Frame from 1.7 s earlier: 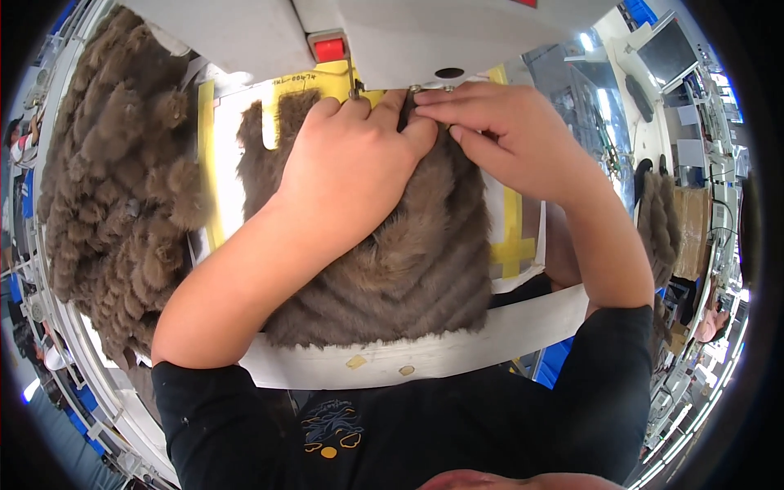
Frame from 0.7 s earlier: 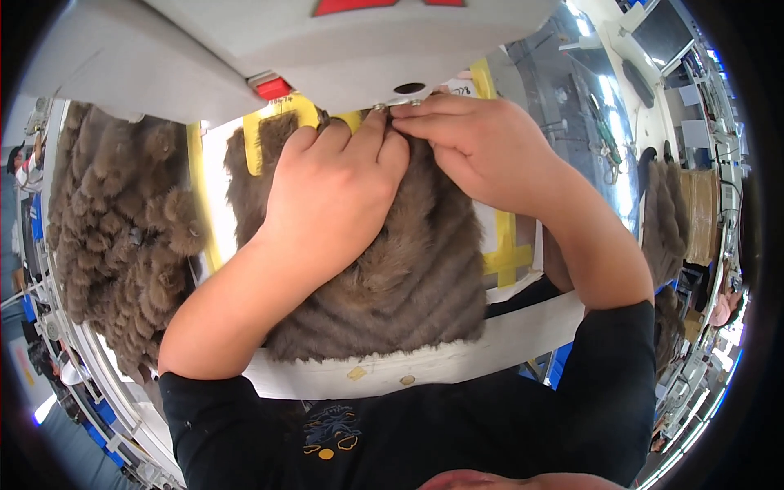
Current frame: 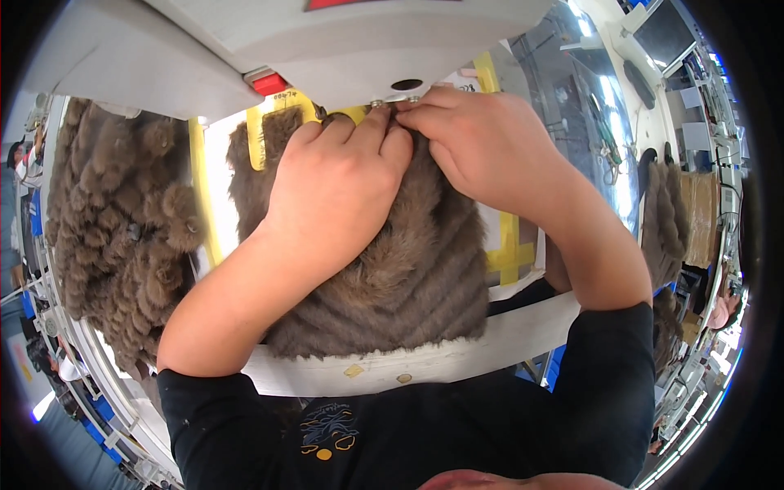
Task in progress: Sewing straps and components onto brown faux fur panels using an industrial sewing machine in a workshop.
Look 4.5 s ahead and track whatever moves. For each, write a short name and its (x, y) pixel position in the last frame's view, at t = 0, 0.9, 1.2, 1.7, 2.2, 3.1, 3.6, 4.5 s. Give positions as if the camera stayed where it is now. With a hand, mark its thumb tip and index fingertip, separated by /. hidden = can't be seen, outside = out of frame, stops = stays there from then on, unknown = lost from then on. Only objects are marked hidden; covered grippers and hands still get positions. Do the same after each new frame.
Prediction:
brown faux fur panel with looped handle: (377, 249) (382, 244) (382, 237) (384, 228) (381, 217) (367, 225) (364, 230) (372, 253)
left hand: (369, 161)/(387, 135) (384, 184)/(411, 145) (391, 198)/(402, 153) (386, 185)/(400, 138) (381, 164)/(392, 119) (353, 162)/(362, 133) (345, 158)/(357, 133) (353, 193)/(368, 167)
right hand: (436, 130)/(416, 124) (453, 115)/(414, 108) (455, 114)/(416, 107) (458, 101)/(424, 98) (445, 79)/(434, 69) (448, 131)/(409, 118) (432, 137)/(403, 124) (434, 167)/(421, 160)

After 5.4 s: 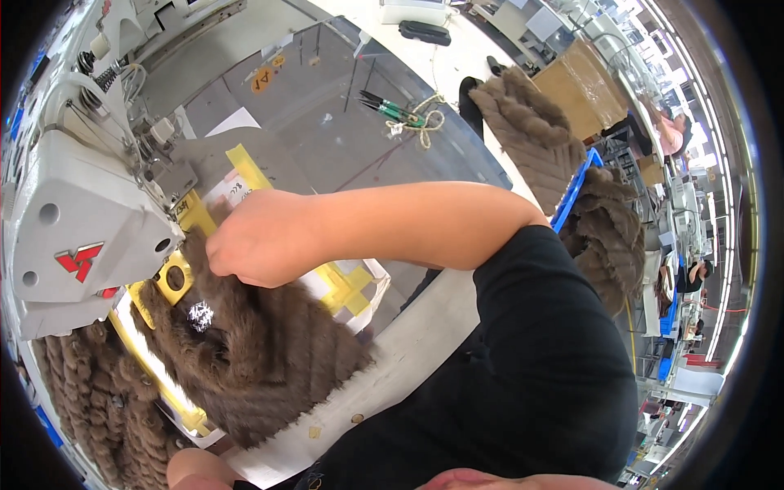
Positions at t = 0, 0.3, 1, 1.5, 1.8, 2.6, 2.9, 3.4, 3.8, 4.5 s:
brown faux fur panel with looped handle: (255, 333) (260, 322) (296, 286) (314, 309) (513, 225) (524, 133) (553, 160) stops
right hand: (243, 266)/(246, 265) (249, 251)/(250, 249) (310, 182)/(309, 153) (350, 231)/(332, 216) (556, 153)/(546, 125) (538, 102)/(544, 86) (453, 128)/(446, 110) (422, 153)/(414, 142) stops

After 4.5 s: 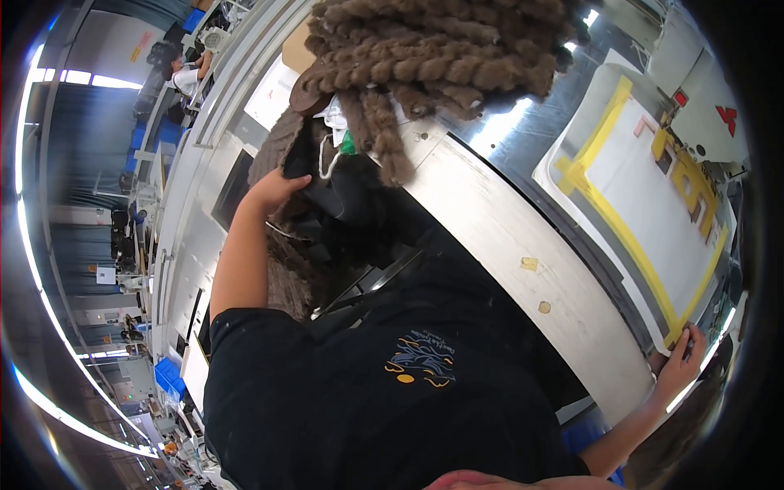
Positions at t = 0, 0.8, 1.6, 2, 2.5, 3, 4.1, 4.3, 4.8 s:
brown faux fur panel with black tabs: (300, 171) (689, 54) (686, 334) (688, 324) (675, 357) (691, 356) (652, 395) (634, 333) (594, 300)
left hand: (309, 180)/(304, 179) (381, 8)/outside (610, 286)/(644, 240) (623, 273)/(655, 239) (608, 305)/(637, 283) (628, 258)/(670, 260) (578, 315)/(603, 284) (613, 234)/(651, 204) (626, 166)/(630, 152)
right hand: (689, 335)/(694, 326) (646, 310)/(688, 280) unknown

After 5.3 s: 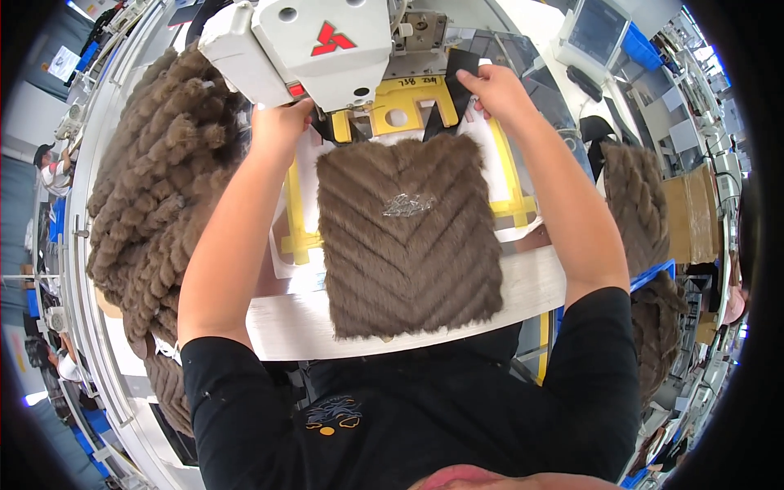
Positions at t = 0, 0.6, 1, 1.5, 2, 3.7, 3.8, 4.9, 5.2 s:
brown faux fur panel with black tabs: (410, 235) (409, 236) (412, 219) (404, 193) (397, 189) (411, 202) (411, 202) (424, 162) (417, 173)
left hand: (310, 112)/(304, 107) (335, 203)/(320, 177) (337, 172)/(334, 157) (335, 150)/(332, 136) (337, 159)/(324, 135) (339, 164)/(335, 135) (339, 163)/(335, 135) (318, 158)/(325, 139) (317, 161)/(323, 142)
right hand: (458, 87)/(472, 91) (475, 182)/(479, 159) (475, 165)/(476, 153) (473, 139)/(472, 126) (479, 142)/(472, 117) (492, 144)/(484, 121) (493, 144)/(484, 120) (469, 138)/(460, 117) (467, 139)/(458, 122)

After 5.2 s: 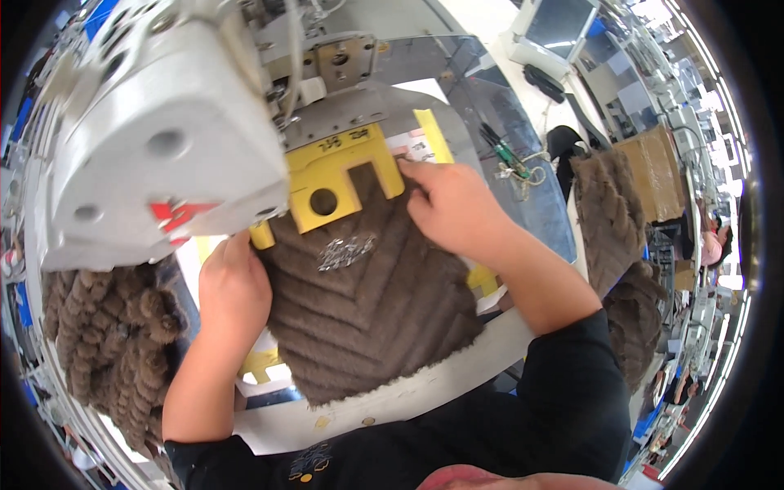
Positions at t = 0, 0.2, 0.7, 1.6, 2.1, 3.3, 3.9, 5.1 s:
twisted brown faux fur strap: hidden hidden hidden (155, 411) hidden (369, 410) (422, 397) (345, 326)
left hand: (244, 255)/(245, 229) (251, 244)/(249, 218) (255, 238)/(251, 213) (151, 379)/(137, 366) unknown
right hand: (418, 193)/(404, 168) (425, 187)/(407, 161) (428, 181)/(412, 152) (413, 173)/(401, 138) (424, 285)/(403, 182) (427, 385)/(408, 357) (398, 385)/(387, 358) (304, 196)/(316, 191)

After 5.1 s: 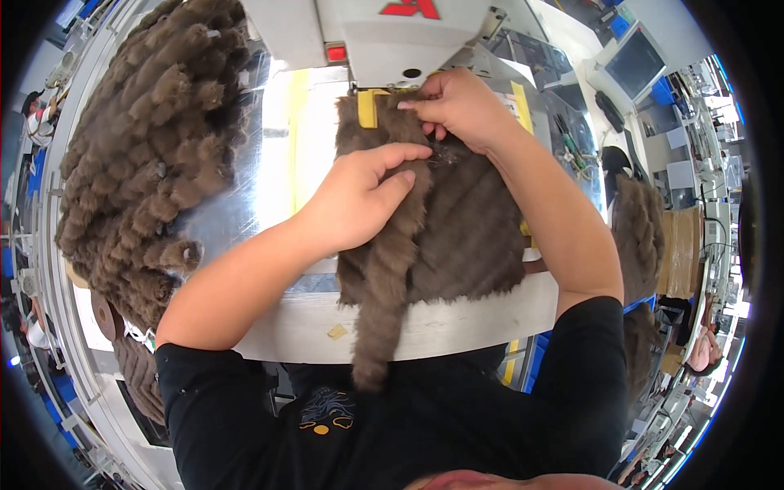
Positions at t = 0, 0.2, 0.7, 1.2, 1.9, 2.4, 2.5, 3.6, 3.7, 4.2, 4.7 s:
twisted brown faux fur strap: (397, 239) (396, 235) (398, 233) (395, 228) (395, 223) (398, 227) (399, 225) (395, 215) (395, 215) (410, 222) (412, 224)
left hand: (403, 182)/(418, 158) (372, 194)/(415, 153) (365, 176)/(405, 130) (378, 156)/(385, 141) (375, 149)/(386, 135) (375, 149)/(382, 130) (375, 150)/(382, 131) (375, 152)/(378, 137) (375, 152)/(382, 134) (396, 176)/(419, 150) (399, 184)/(422, 157)
right hand: (402, 111)/(411, 112) (394, 108)/(406, 96) (396, 112)/(400, 91) (401, 109)/(407, 97) (403, 90)/(404, 77) (425, 142)/(402, 124) (425, 142)/(403, 126) (425, 139)/(406, 126) (427, 140)/(408, 126) (434, 130)/(417, 125) (442, 127)/(417, 120)

